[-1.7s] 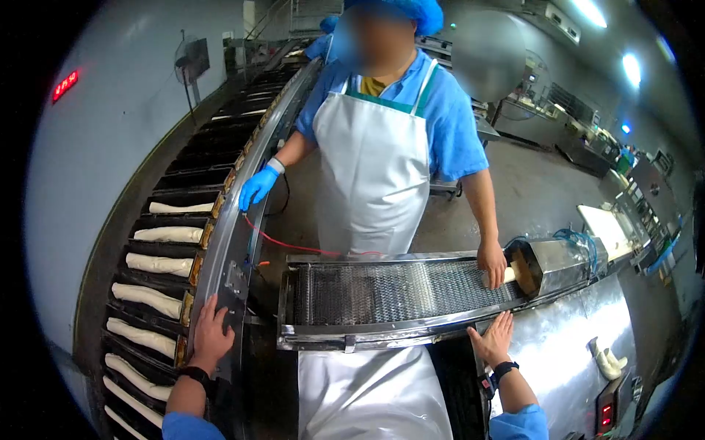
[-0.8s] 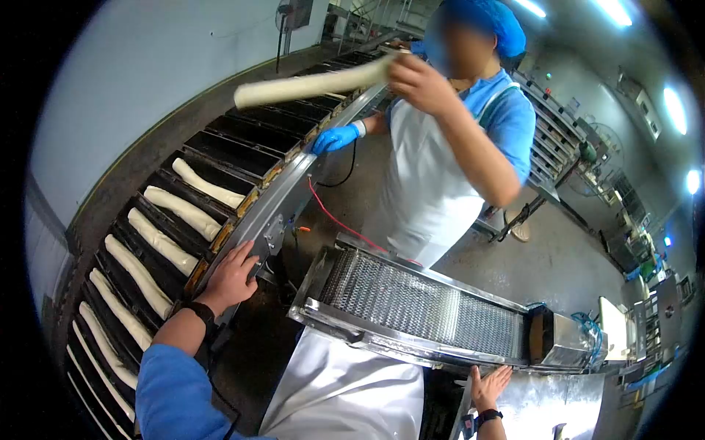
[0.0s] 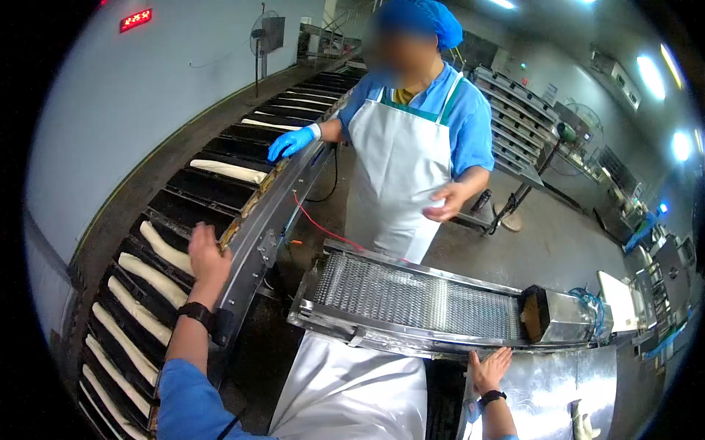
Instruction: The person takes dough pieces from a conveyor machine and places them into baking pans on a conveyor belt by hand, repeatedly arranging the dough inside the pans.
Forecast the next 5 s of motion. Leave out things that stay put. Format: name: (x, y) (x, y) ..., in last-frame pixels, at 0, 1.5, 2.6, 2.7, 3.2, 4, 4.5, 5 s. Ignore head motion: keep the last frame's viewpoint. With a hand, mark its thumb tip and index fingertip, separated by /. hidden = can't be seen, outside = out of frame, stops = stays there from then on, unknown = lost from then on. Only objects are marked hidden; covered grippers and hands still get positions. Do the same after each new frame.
long dough piece: hidden (482, 301) (241, 167) (210, 186) stops
black multi-slot baking pan: (215, 181) (220, 174) (212, 170) (214, 171) (224, 169) stops
left hand: (226, 250)/(207, 230) (223, 224)/(202, 230) (225, 216)/(196, 218) stops
right hand: (472, 352)/(506, 347) (450, 301)/(456, 290) (308, 153)/(318, 127) (326, 194)/(338, 162) (467, 350)/(488, 344) (476, 336)/(501, 337) (480, 329)/(501, 324) (494, 324)/(510, 318)

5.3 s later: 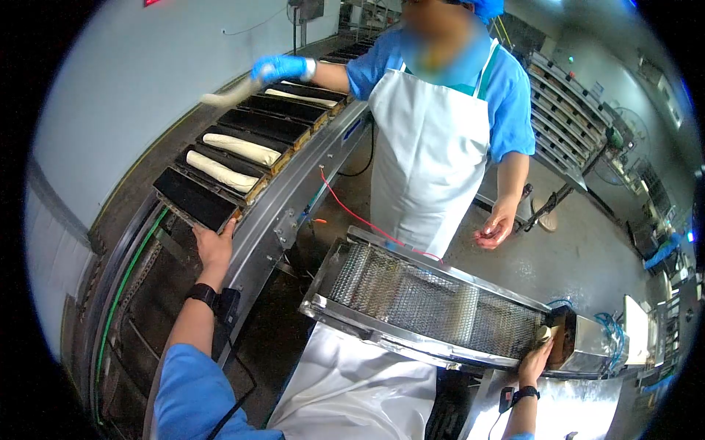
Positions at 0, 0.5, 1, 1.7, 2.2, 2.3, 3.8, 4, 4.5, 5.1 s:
long dough piece: (544, 332) (533, 332) (524, 341) (79, 252) (112, 364) stops
black multi-slot baking pan: (231, 161) (225, 165) (188, 173) (151, 183) (191, 170) (187, 181) (131, 317) stops
left hand: (232, 220)/(195, 220) (232, 222)/(194, 223) (229, 224)/(190, 225) (222, 225)/(184, 226) (219, 221)/(190, 218) (215, 229)/(182, 225) (265, 278)/(273, 255) (258, 270)/(274, 254) (267, 266)/(271, 246) (266, 268)/(269, 247)
right hand: (536, 352)/(551, 336) (529, 339)/(536, 323) (510, 344)/(512, 333) (297, 264)/(341, 128) (480, 398)/(501, 381) (482, 409)/(509, 397) (499, 382)/(526, 378) (500, 383)/(527, 380) (499, 376)/(533, 377) (500, 376)/(534, 378)

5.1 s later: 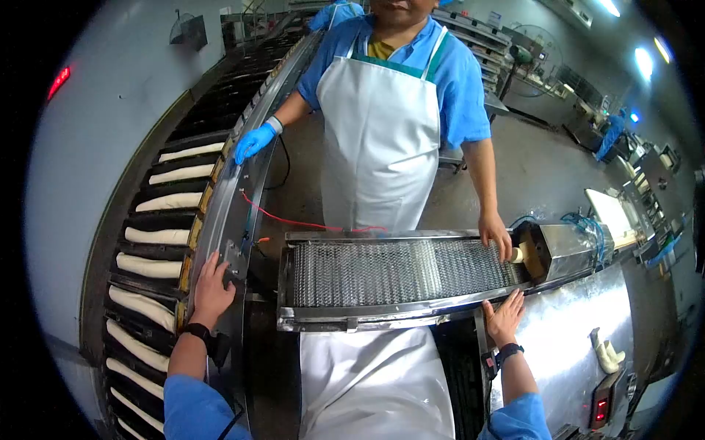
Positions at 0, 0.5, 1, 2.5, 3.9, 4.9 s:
long dough piece: hidden hidden hidden (518, 256) (482, 261) (142, 269)
black multi-slot baking pan: (213, 117) (213, 117) (213, 117) (213, 117) (136, 252) (148, 239)
left hand: (230, 285)/(225, 266) (227, 283)/(224, 264) (228, 283)/(225, 264) (183, 281)/(157, 282) (183, 297)/(153, 309) (181, 296)/(153, 307)
right hand: (484, 301)/(519, 290) (485, 302)/(519, 290) (488, 302)/(520, 289) (486, 301)/(520, 289) (466, 263)/(470, 252) (484, 302)/(462, 263)

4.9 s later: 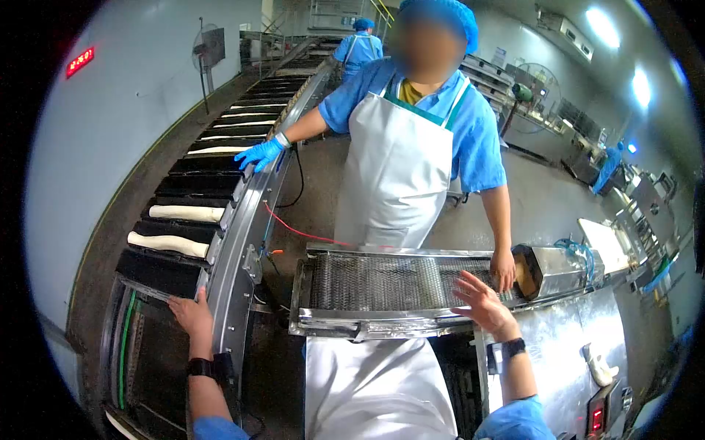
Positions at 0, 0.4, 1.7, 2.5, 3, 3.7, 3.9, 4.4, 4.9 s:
long dough piece: hidden hidden hidden (517, 274) (505, 281) (413, 246) (188, 274) (151, 328) (151, 328)
black multi-slot baking pan: (178, 227) (199, 240) (175, 245) (176, 240) (179, 239) (169, 246) (166, 252) (162, 269) (161, 269)
left hand: (201, 287)/(169, 294) (198, 338)/(176, 284) (207, 284)/(194, 305) (206, 282)/(194, 301) (204, 277)/(191, 295) (185, 271)/(179, 290) (134, 288)/(144, 286) (150, 311)/(150, 308) (166, 315)/(154, 309)
right hand: (484, 297)/(464, 271) (519, 334)/(511, 291) (494, 301)/(510, 293) (512, 293)/(518, 274) (506, 284)/(505, 277) (459, 234)/(454, 200) (327, 332)/(286, 251) (527, 280)/(513, 262) (541, 322)/(533, 310)

